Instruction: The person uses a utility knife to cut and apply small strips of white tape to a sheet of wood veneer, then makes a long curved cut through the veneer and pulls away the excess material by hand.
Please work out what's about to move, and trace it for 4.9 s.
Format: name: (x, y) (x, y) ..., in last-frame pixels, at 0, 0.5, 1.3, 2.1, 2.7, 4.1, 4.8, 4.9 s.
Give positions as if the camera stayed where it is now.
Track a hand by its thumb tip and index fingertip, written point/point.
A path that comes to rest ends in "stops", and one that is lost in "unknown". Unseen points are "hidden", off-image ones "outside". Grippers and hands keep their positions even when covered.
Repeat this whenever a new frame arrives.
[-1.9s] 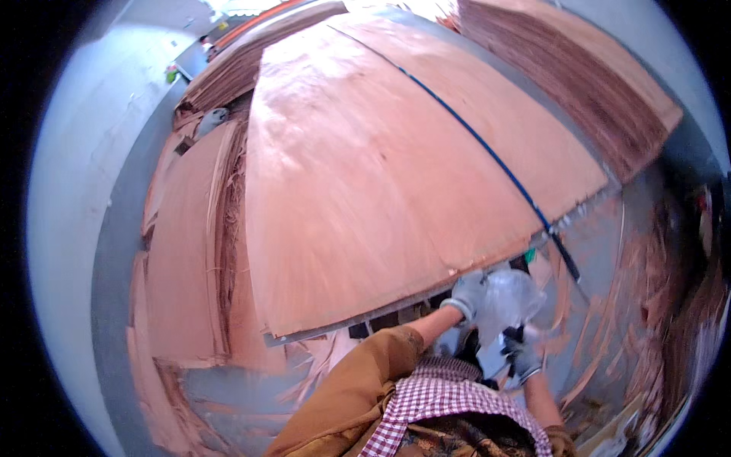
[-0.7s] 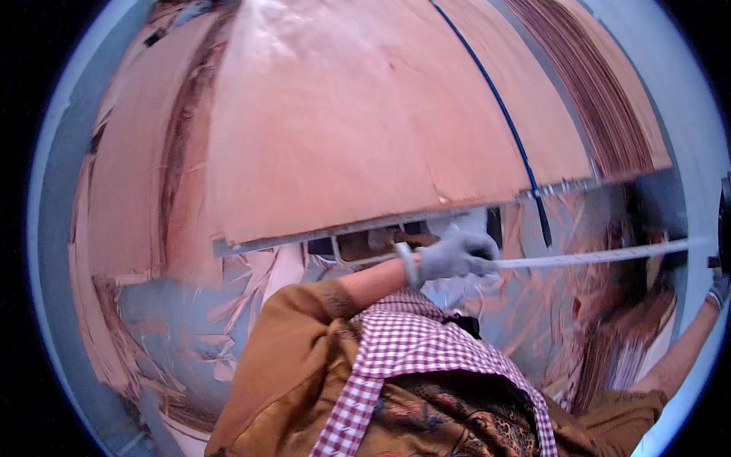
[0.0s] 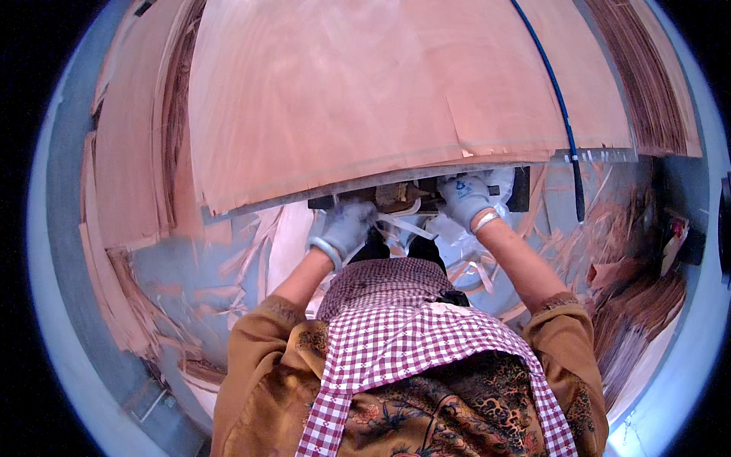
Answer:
dark utility knife: (572, 217) (403, 209) (422, 186) (494, 104) (486, 129) (353, 145) (171, 243) (157, 245)
long white tape strip: (405, 226) (379, 218) (240, 317) (468, 178) (470, 183) (351, 194) (169, 255) (153, 256)
left hand: (375, 219)/(371, 216) (361, 181)/(354, 164) (226, 338)/(225, 339) (406, 109)/(413, 111) (450, 138)/(443, 108) (339, 218)/(353, 204) (180, 287)/(180, 275) (155, 274)/(156, 263)
right hand: (443, 200)/(443, 191) (406, 218)/(406, 204) (425, 209)/(413, 197) (485, 120)/(480, 118) (481, 132)/(475, 129) (334, 171)/(331, 168) (171, 266)/(176, 260) (155, 261)/(158, 257)

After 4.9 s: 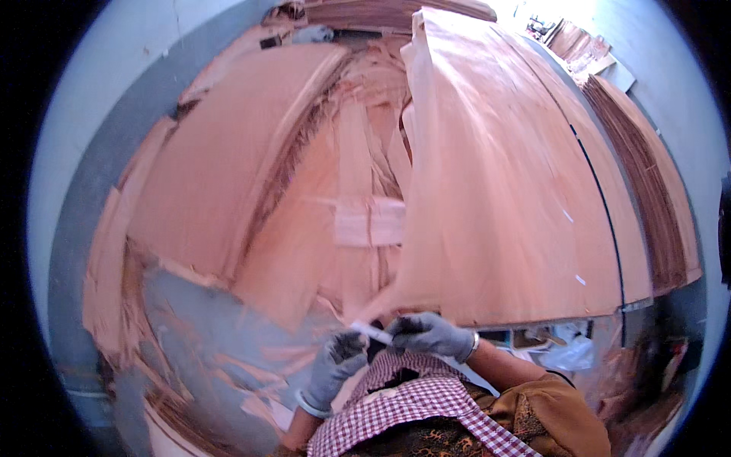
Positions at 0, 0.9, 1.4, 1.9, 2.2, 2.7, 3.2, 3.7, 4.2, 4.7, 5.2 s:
dark utility knife: (404, 326) (370, 191) (417, 132) (382, 65) (412, 55) (488, 36) (501, 61) (500, 72) (491, 65) (518, 92) (517, 96)
long white tape strip: (375, 334) (271, 172) (320, 123) (365, 61) (398, 48) (471, 38) (477, 62) (473, 76) (468, 68) (475, 88) (472, 93)
left hand: (360, 352)/(358, 340) (202, 156)/(206, 159) (276, 100)/(277, 104) (362, 54)/(364, 58) (402, 39)/(406, 43) (459, 56)/(469, 55) (482, 66)/(491, 65) (493, 67)/(501, 67) (489, 68)/(499, 70) (509, 84)/(518, 85) (505, 90)/(516, 93)
right hand: (398, 341)/(389, 338) (360, 198)/(360, 197) (412, 135)/(413, 130) (369, 63)/(368, 66) (402, 53)/(403, 57) (484, 35)/(486, 42) (497, 57)/(497, 62) (495, 69)/(494, 72) (491, 62)/(495, 68) (512, 89)/(510, 93) (510, 94)/(510, 97)

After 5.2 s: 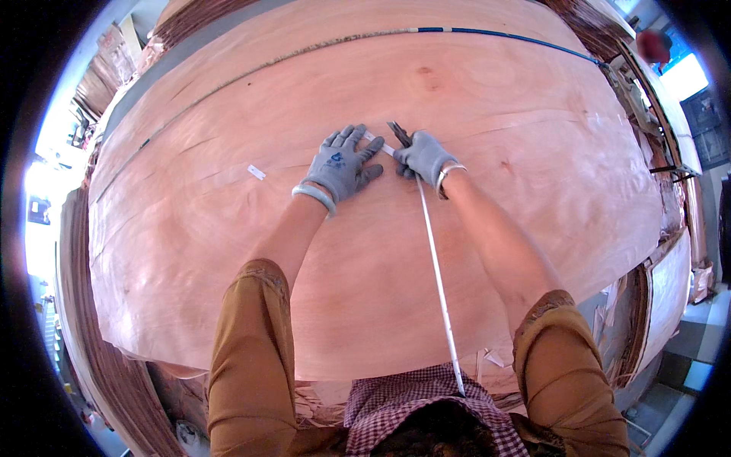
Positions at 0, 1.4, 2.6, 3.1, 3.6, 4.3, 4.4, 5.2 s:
dark utility knife: (403, 137) (511, 117) (399, 167) (190, 194) (198, 184) (188, 225) (187, 219) (214, 134)
long white tape strip: (434, 254) (495, 214) (428, 248) (217, 253) (223, 239) (221, 261) (212, 260) (238, 186)
left hand: (375, 166)/(373, 137) (484, 131)/(487, 115) (209, 279)/(194, 258) (180, 249)/(168, 227) (180, 227)/(172, 206) (194, 223)/(190, 198) (193, 224)/(190, 199) (199, 166)/(201, 147)
right hand: (395, 155)/(401, 156) (500, 129)/(501, 134) (384, 189)/(381, 174) (182, 207)/(191, 204) (194, 198)/(199, 202) (186, 228)/(193, 228) (183, 230)/(191, 229) (210, 151)/(217, 153)

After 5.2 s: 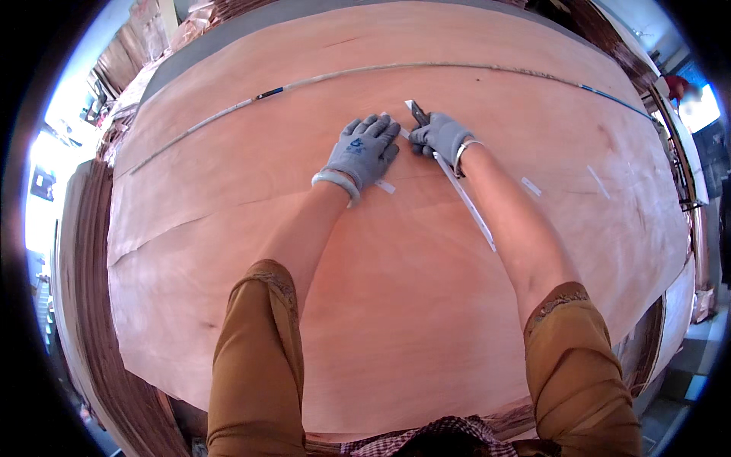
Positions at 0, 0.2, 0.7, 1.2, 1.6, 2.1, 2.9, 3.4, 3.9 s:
dark utility knife: (419, 115) (416, 120) (449, 229) (419, 204) (429, 219) (493, 353) (287, 402) (231, 343) (236, 258)
long white tape strip: (455, 185) (449, 190) (455, 272) (435, 247) (429, 256) (451, 337) (269, 397) (231, 353) (247, 290)
left hand: (393, 148)/(395, 124) (392, 156)/(397, 131) (374, 212)/(367, 168) (339, 240)/(333, 206) (388, 242)/(395, 215) (387, 332)/(391, 306) (230, 415)/(225, 406) (200, 374)/(180, 352) (193, 338)/(187, 318)
right hand: (408, 134)/(413, 139) (412, 144)/(420, 147) (439, 247)/(432, 242) (407, 223)/(410, 221) (416, 241)/(424, 244) (449, 368)/(452, 352) (285, 409)/(280, 404) (222, 352)/(235, 345) (226, 270)/(235, 270)

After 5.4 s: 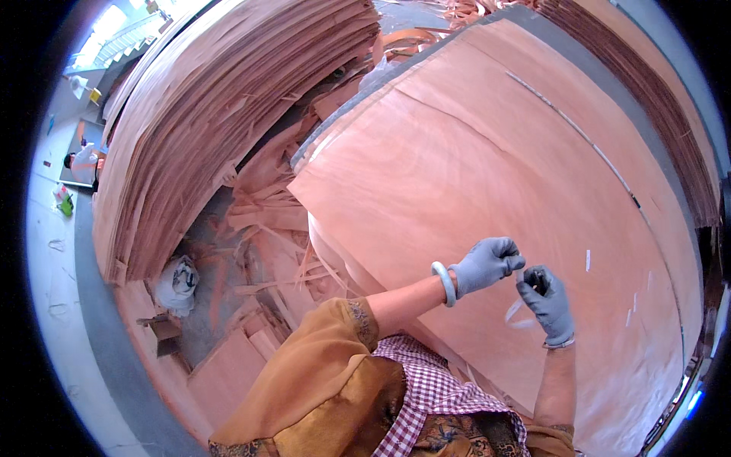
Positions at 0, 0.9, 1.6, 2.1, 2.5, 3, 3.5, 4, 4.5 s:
dark utility knife: (535, 282) (544, 266) (591, 235) (592, 236) (571, 210) (515, 144) (511, 173) (498, 305) (468, 311)
long white tape strip: (516, 306) (523, 248) (577, 223) (581, 231) (558, 199) (501, 138) (496, 164) stops
large wood veneer sheet: (565, 234) (565, 234) (565, 234) (565, 234) (565, 234) (565, 234) (565, 234) (565, 253) (573, 262)
left hand: (521, 258)/(514, 264) (507, 211)/(503, 220) (568, 197)/(568, 193) (568, 234)/(576, 222) (495, 170)/(502, 149) (468, 145)/(469, 122) (487, 164)/(494, 150) (301, 188)/(298, 189) (288, 168)/(288, 173)
right hand: (521, 284)/(525, 282) (530, 271)/(528, 269) (580, 238)/(577, 243) (581, 236)/(578, 242) (560, 207)/(555, 207) (504, 144)/(501, 146) (505, 177)/(515, 182) (489, 314)/(484, 308) (455, 319)/(451, 313)

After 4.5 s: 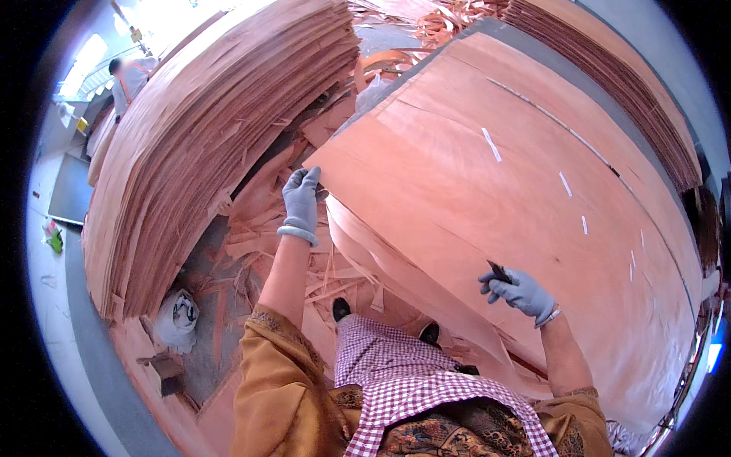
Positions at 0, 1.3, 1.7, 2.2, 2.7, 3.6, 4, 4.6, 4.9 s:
dark utility knife: (500, 273) (459, 239) (459, 260) (394, 145) (397, 157) (376, 119) (363, 62) (108, 31) (233, 179)
large wood veneer sheet: (577, 211) (565, 229) stops
thin white tape strip: hidden hidden hidden hidden hidden hidden hidden (303, 32) (302, 106)
left hand: (316, 168)/(316, 174) (273, 149)/(284, 147) (258, 161)/(262, 163) (279, 120)/(281, 119) (331, 88)/(333, 92) (381, 82)/(380, 89) (388, 53)/(399, 64) (383, 52)/(384, 57) (363, 68)/(367, 73)
right hand: (492, 282)/(485, 280) (440, 243)/(451, 243) (446, 258)/(453, 258) (393, 141)/(402, 144) (392, 153)/(398, 158) (373, 113)/(379, 121) (365, 54)/(366, 62) unknown

